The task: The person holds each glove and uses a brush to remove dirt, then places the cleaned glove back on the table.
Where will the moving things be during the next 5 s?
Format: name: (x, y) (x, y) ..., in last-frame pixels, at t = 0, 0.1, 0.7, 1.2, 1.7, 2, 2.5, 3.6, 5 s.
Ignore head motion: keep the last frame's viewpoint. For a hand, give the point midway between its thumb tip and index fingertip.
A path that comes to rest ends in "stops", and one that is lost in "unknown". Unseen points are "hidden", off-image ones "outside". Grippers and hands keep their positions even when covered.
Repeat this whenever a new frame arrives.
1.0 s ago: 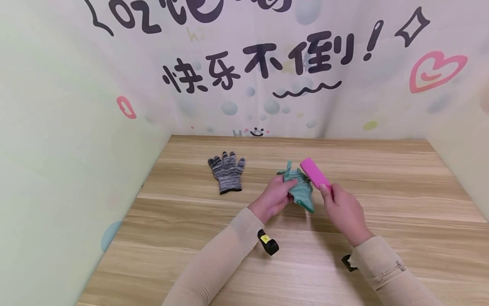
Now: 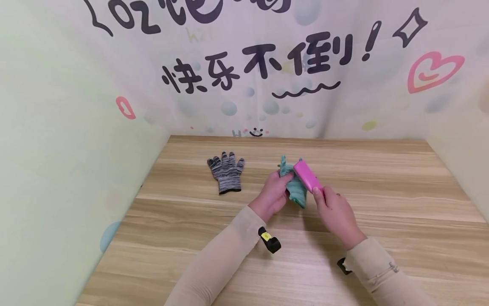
pink brush: (309, 178) (310, 179) (313, 178) (323, 179) (316, 174) (304, 179) (315, 174) (318, 171) (295, 175)
right hand: (315, 193) (316, 194) (322, 194) (330, 194) (324, 191) (315, 194) (323, 190) (325, 187) (297, 191)

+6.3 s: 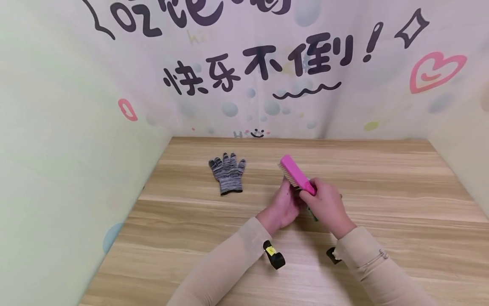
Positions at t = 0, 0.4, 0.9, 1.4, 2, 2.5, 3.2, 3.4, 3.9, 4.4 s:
pink brush: (297, 174) (299, 172) (302, 170) (313, 170) (319, 169) (321, 169) (326, 169) (322, 169) (310, 176) (298, 178)
left hand: (298, 175) (291, 178) (300, 188) (296, 185) (296, 177) (298, 178) (293, 178) (295, 179) stops
right hand: (302, 189) (304, 187) (304, 185) (313, 186) (319, 187) (319, 188) (324, 189) (322, 190) (312, 194) (304, 193)

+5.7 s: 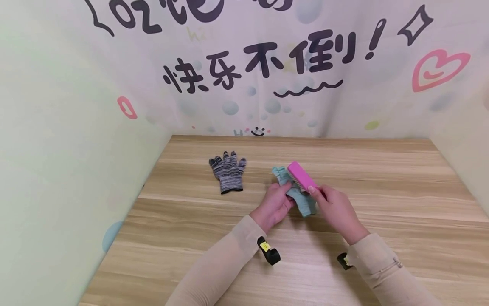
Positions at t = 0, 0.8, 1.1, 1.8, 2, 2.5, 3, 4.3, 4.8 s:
pink brush: (303, 178) (310, 179) (312, 178) (315, 180) (315, 175) (302, 176) (305, 177) (312, 178) (313, 179)
right hand: (310, 191) (317, 193) (319, 194) (322, 194) (321, 190) (308, 188) (311, 192) (317, 194) (319, 194)

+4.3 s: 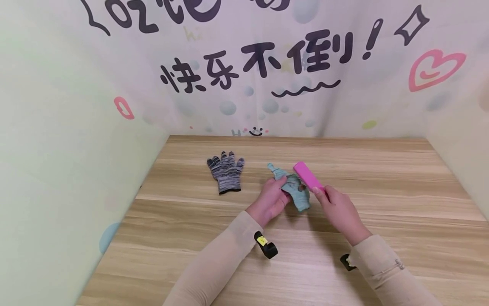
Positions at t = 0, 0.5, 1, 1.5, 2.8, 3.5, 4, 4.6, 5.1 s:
pink brush: (309, 178) (311, 178) (313, 176) (303, 172) (307, 176) (312, 177) (316, 178) (317, 178) (321, 176)
right hand: (315, 194) (317, 194) (319, 192) (308, 187) (312, 192) (317, 193) (320, 193) (323, 193) (326, 193)

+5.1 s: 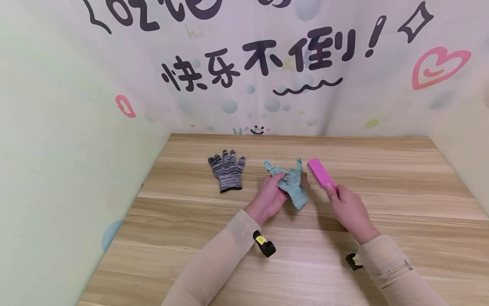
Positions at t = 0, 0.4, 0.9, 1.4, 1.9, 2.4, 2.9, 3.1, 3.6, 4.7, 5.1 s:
pink brush: (322, 175) (316, 170) (308, 168) (309, 171) (313, 173) (317, 173) (322, 173) (321, 171) (312, 166) (309, 175) (310, 175)
brown dirt patch: (305, 181) (306, 183) (309, 188) (312, 190) (312, 190) (311, 188) (300, 179) (302, 180) (307, 189) (301, 188) (301, 185)
left hand: (285, 171) (290, 172) (293, 173) (291, 171) (289, 172) (289, 171) (289, 168) (290, 169) (301, 178) (291, 170) (288, 169)
right hand: (327, 191) (322, 187) (311, 183) (315, 186) (318, 188) (323, 188) (327, 188) (326, 187) (317, 183) (316, 191) (318, 192)

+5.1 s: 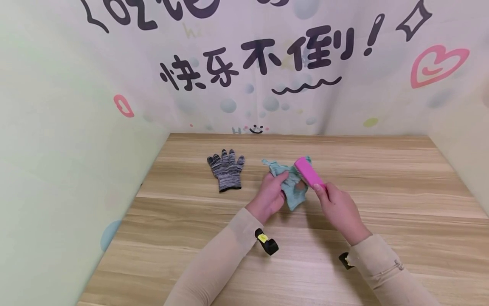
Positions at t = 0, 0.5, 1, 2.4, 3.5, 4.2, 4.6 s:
teal knit glove: (290, 182) (291, 184) (292, 185) (294, 185) (292, 184) (282, 179) (267, 174)
pink brush: (309, 174) (310, 169) (303, 173) (312, 173) (319, 172) (322, 172) (327, 173)
brown dirt patch: (300, 184) (303, 185) hidden (312, 187) hidden (298, 193) (298, 193)
left hand: (287, 168) (292, 170) (289, 170) (288, 172) (288, 170) (279, 166) (264, 160)
right hand: (317, 191) (316, 186) (310, 188) (319, 189) (326, 188) (329, 189) (333, 189)

